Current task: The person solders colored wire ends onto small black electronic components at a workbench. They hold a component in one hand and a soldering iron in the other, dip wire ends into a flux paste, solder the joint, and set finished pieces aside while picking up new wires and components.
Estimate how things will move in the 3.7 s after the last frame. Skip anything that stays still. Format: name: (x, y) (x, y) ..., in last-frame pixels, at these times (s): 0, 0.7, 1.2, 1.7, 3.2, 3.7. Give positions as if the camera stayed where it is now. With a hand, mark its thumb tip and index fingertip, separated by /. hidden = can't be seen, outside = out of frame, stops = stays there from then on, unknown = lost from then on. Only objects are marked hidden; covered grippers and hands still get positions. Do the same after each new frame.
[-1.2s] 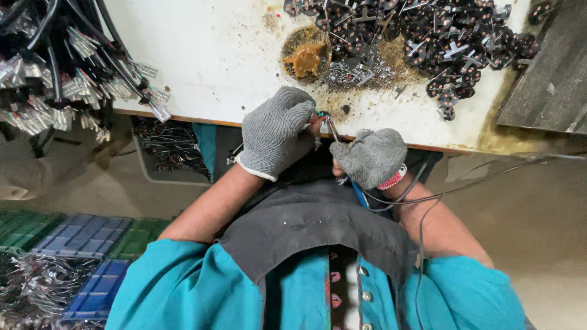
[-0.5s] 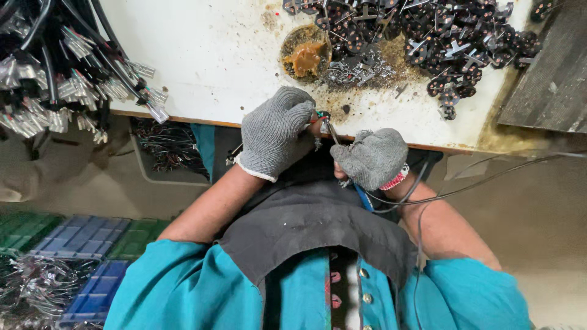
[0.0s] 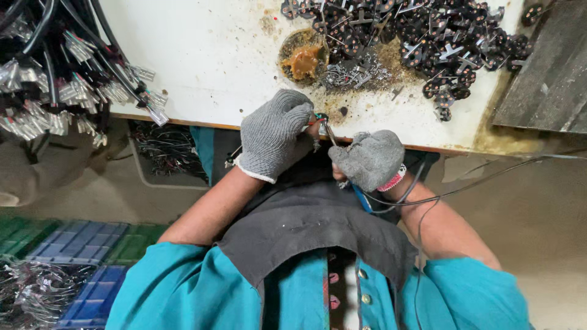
blue-handled soldering iron: (350, 171) (442, 124) (405, 122) (366, 137) (352, 137) (360, 134)
left hand: (318, 125)/(309, 118) (319, 123)/(309, 121) (319, 122)/(310, 119) (317, 123)/(309, 119) (269, 148)/(269, 123) (334, 144)/(337, 112)
right hand: (334, 158)/(340, 170) (408, 122)/(433, 83) (375, 93)/(391, 81) (346, 122)/(349, 110) (315, 134)/(329, 118) (343, 115)/(345, 110)

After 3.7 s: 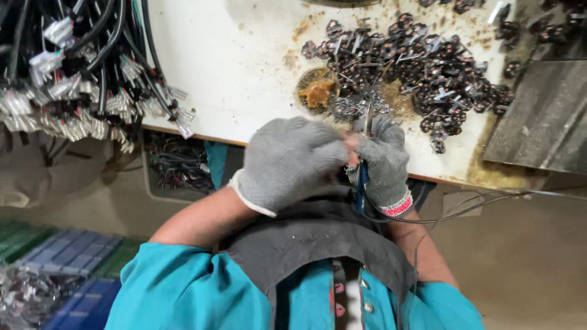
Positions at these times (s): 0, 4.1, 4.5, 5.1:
blue-handled soldering iron: (364, 160) (347, 156) (347, 158) (356, 157)
right hand: (350, 143)/(352, 138) (328, 146)/(334, 134) (332, 147)/(336, 136) (325, 145)/(340, 130)

